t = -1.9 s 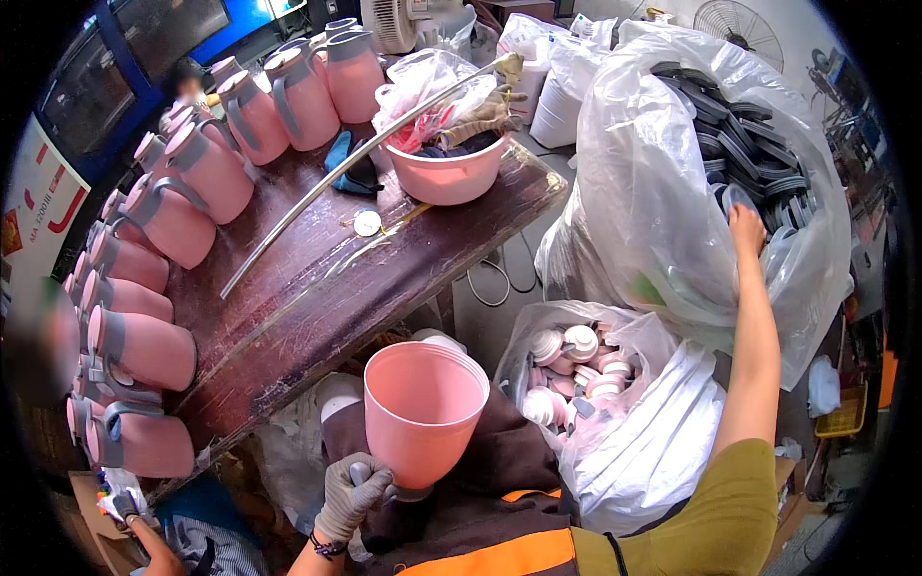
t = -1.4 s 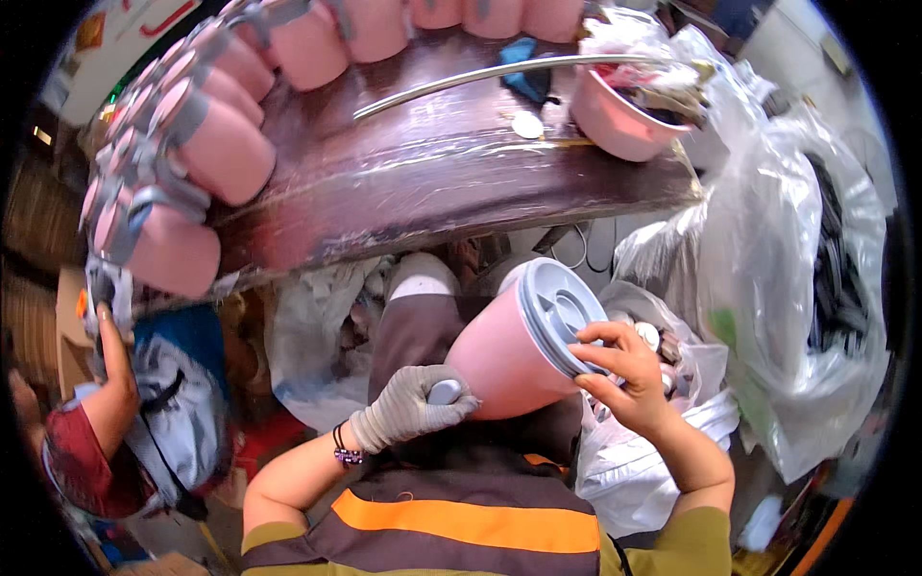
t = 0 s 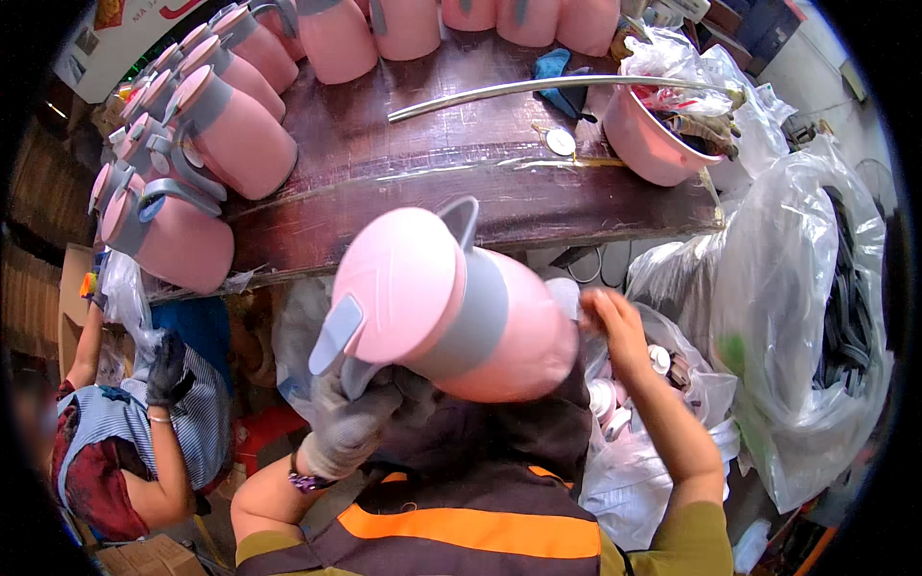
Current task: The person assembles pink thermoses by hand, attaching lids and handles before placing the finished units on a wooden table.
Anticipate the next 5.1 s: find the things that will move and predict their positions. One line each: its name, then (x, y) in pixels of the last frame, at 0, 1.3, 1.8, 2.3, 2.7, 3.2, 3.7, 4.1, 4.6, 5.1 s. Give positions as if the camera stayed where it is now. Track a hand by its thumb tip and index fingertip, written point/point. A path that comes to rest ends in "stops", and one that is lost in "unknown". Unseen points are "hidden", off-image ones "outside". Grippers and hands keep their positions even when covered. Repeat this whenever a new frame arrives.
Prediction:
pink thermos with grey handle: (461, 317) (430, 311) (426, 323) (404, 323) (398, 335) (330, 350) (252, 187) (218, 161) (186, 172) (198, 165)
pink thermos with grey handle: (337, 37) (337, 37) (337, 37) (337, 37) (337, 37) (337, 37) (337, 37) (337, 37) (286, 95) (529, 426)
round blue and white hang tag: (560, 141) (528, 175) (447, 311) (427, 283) (399, 278) (311, 237) (262, 213) hidden hidden hidden
left hand: (404, 401)/(394, 332) (386, 277)/(415, 275) (400, 298)/(410, 286) (371, 290)/(391, 263) (388, 289)/(387, 267) (264, 301)/(276, 283) (350, 269)/(334, 230) (303, 222)/(279, 188) (265, 209)/(252, 200) (462, 392)/(488, 332)
right hand: (602, 290)/(585, 292) (553, 172)/(548, 175) (458, 291)/(458, 288) (434, 295)/(431, 293) (410, 299)/(423, 267) (430, 332)/(431, 285) (297, 243)/(280, 214) (346, 21)/outside (284, 82)/(293, 74) (534, 366)/(529, 359)

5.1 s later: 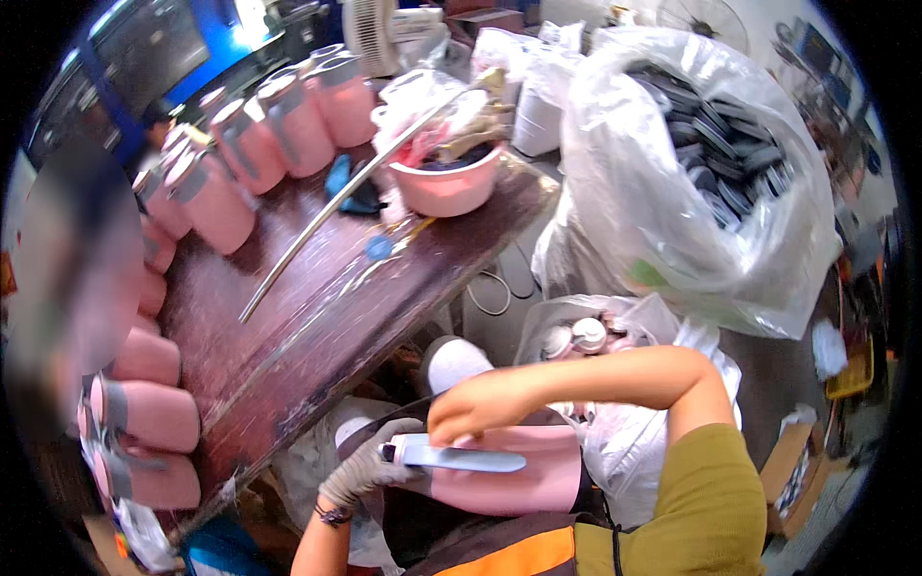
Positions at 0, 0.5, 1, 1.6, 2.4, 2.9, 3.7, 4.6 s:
pink thermos with grey handle: (493, 468) (443, 407) (447, 384) (411, 434) (371, 418) (379, 431) (394, 453) (389, 473)
round grey thermos base cap: hidden hidden (517, 330) (476, 403) (431, 368) (444, 386) hidden (444, 534)
round blue and white hang tag: (377, 248) (377, 248) (377, 248) (377, 248) (377, 248) (377, 248) (375, 254) (403, 417)
left hand: (417, 477)/(413, 421) (358, 412)/(369, 395) (347, 417)/(380, 400) (323, 442)/(350, 429) (294, 449)/(311, 430) (294, 455)/(311, 440) (362, 403)/(363, 370) (385, 439)/(376, 421)
right hand: (437, 432)/(442, 426) (714, 211)/(718, 201) (545, 391)/(543, 346) (515, 468)/(494, 441) (458, 385)/(424, 349) (459, 405)/(432, 357) (378, 256)/(384, 238) (411, 407)/(400, 404)

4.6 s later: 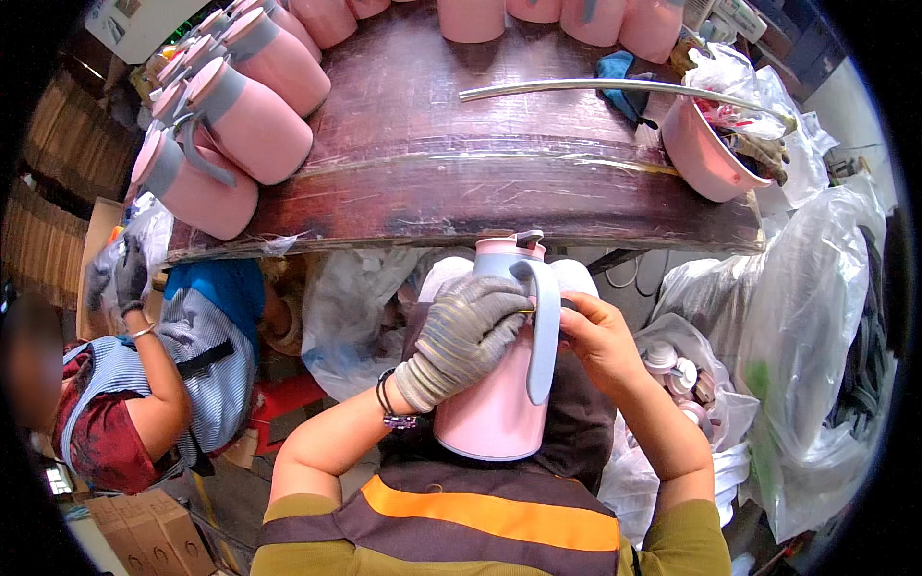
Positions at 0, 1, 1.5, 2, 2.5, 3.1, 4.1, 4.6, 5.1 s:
pink thermos with grey handle: (497, 360) (486, 363) (329, 185) (285, 131) (271, 130) stops
pink thermos with grey handle: hidden (477, 56) (477, 56) (482, 58) (393, 161) (535, 423) (572, 335) (557, 364) (575, 363)
round grey thermos base cap: hidden hidden hidden hidden hidden hidden (866, 306) (650, 383) (645, 337)
left hand: (518, 324)/(523, 300) (482, 262)/(487, 238) (416, 374)/(417, 342) (363, 209)/(339, 171) (317, 208)/(314, 178) (534, 311)/(550, 292) (520, 354)/(521, 348) (509, 389)/(508, 375) (525, 394)/(521, 379)
right hand: (562, 313)/(548, 301) (508, 351)/(511, 351) (373, 320)/(361, 287) (461, 28)/outside (520, 52)/(520, 20) (640, 317)/(621, 311) (871, 334)/(879, 327) (678, 374)/(693, 330) (652, 386)/(654, 359)

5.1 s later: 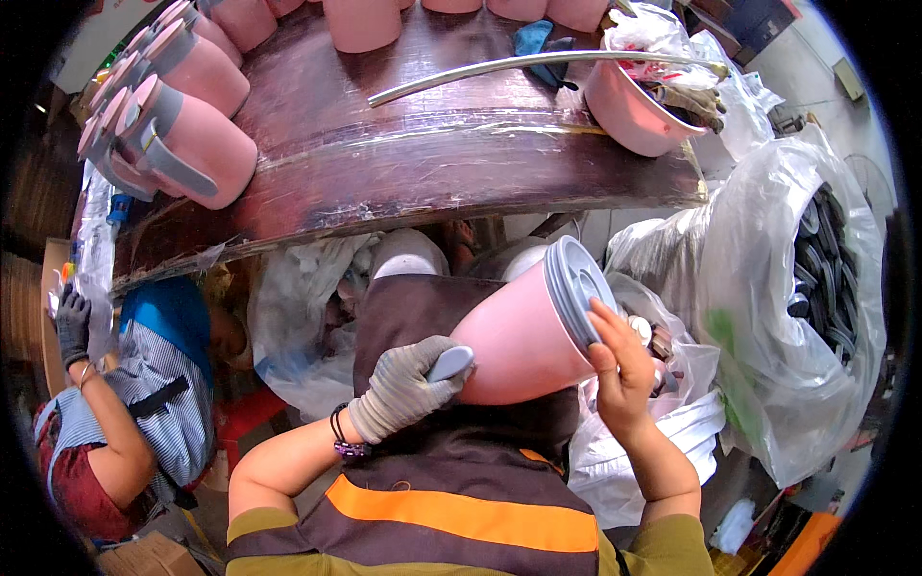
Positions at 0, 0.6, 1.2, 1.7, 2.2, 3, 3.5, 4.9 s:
pink thermos with grey handle: (516, 334) (501, 365) (500, 388) (466, 339) (429, 261) (468, 264) (459, 281) (432, 264)
round grey thermos base cap: (582, 298) (563, 314) (583, 376) (587, 364) hidden hidden hidden hidden
bunch of blue tags with gold strings: hidden hidden hidden hidden hidden (643, 87) (676, 92) (554, 110)
left hand: (465, 372)/(458, 357) (493, 476)/(506, 436) (424, 399)/(426, 381) (369, 374)/(377, 361) (369, 295)/(384, 293) (407, 266)/(423, 268) stops
right hand: (598, 348)/(595, 319) (580, 355)/(573, 329) (588, 413)/(583, 352) (585, 334)/(586, 347) (607, 157)/(603, 169) (629, 95)/(646, 90) (688, 86)/(693, 78) (584, 115)/(592, 110)

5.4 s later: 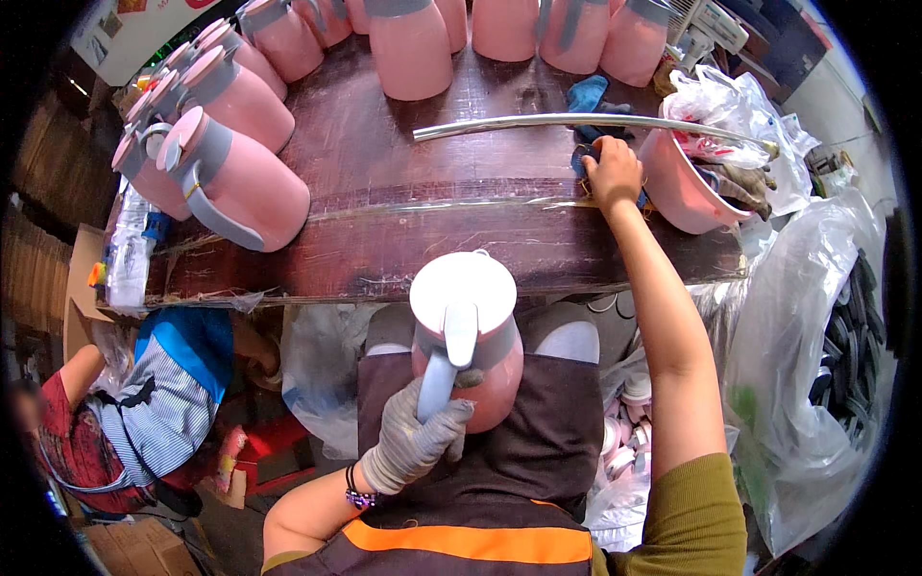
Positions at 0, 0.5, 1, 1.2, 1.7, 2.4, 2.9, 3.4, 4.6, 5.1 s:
pink thermos with grey handle: (467, 346) (468, 359) (460, 365) (450, 371) (435, 385) (255, 313) (202, 249) (207, 202) (197, 201) (197, 201)
pink thermos with grey handle: (411, 46) (411, 46) (411, 46) (411, 46) (411, 46) (411, 46) (411, 46) (411, 46) (542, 435) (545, 434)
round blue and white hang tag: hidden (514, 338) (508, 350) (518, 356) (433, 342) (300, 313) (245, 287) (210, 218) hidden hidden
bunch of blue tags with gold strings: (585, 166) (613, 185) stops
left hand: (466, 398)/(476, 379) (460, 353)/(467, 327) (436, 333)/(446, 328) (398, 335)/(417, 331) (459, 342)/(460, 299) (372, 433)/(376, 416) (367, 326)/(380, 312) (296, 239)/(268, 213) (474, 443)/(466, 433) (478, 446)/(468, 441)
right hand: (584, 156)/(598, 150) (517, 323)/(521, 317) (496, 342)/(494, 327) (522, 327)/(507, 320) (480, 320)/(478, 321) (352, 351)/(343, 359) (282, 331)/(278, 319) (409, 27)/outside (794, 333)/(799, 324) (835, 336)/(835, 336)

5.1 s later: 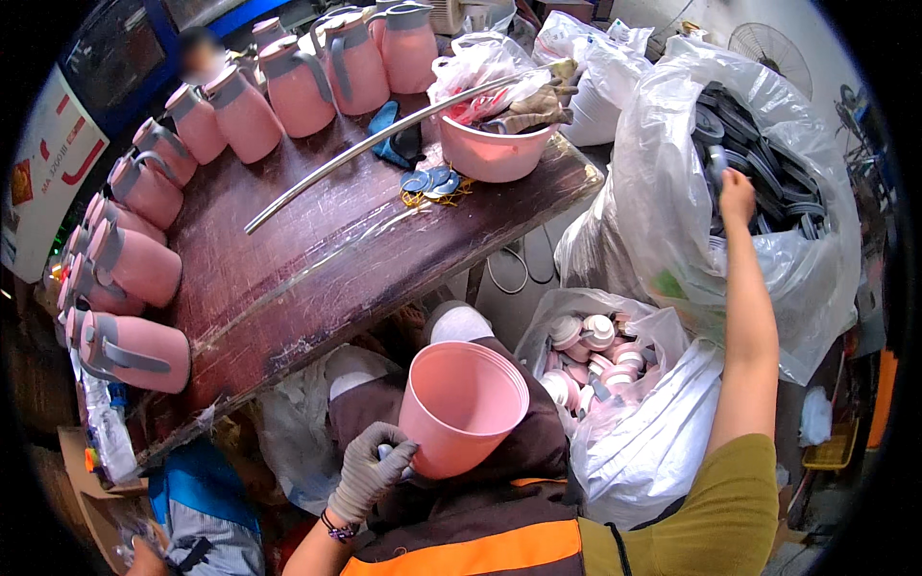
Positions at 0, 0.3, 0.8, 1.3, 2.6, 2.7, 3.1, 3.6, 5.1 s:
pink thermos with grey handle: (458, 410) (463, 408) (449, 423) (460, 423) (360, 367) (360, 368) (361, 362) (369, 361) (347, 360)
round grey thermos base cap: (717, 170) (620, 203) (466, 382) (475, 384) hidden hidden hidden hidden hidden
round blue and white hang tag: hidden hidden hidden hidden hidden hidden hidden (374, 345) (228, 389)
left hand: (412, 447)/(404, 447) (427, 441)/(417, 439) (406, 426)/(400, 427) (417, 472)/(412, 455) (355, 404)/(361, 404) (351, 398)/(360, 397) (337, 377)/(349, 374) (338, 400)/(326, 379) (229, 390)/(225, 382)
right hand: (724, 169)/(726, 169) (661, 243)/(658, 227) (509, 422)/(505, 409) (507, 401)/(487, 390) (410, 185)/(426, 161) (412, 184)/(429, 159) (392, 165)/(409, 135) (359, 367)/(369, 338) (341, 446)/(340, 432)

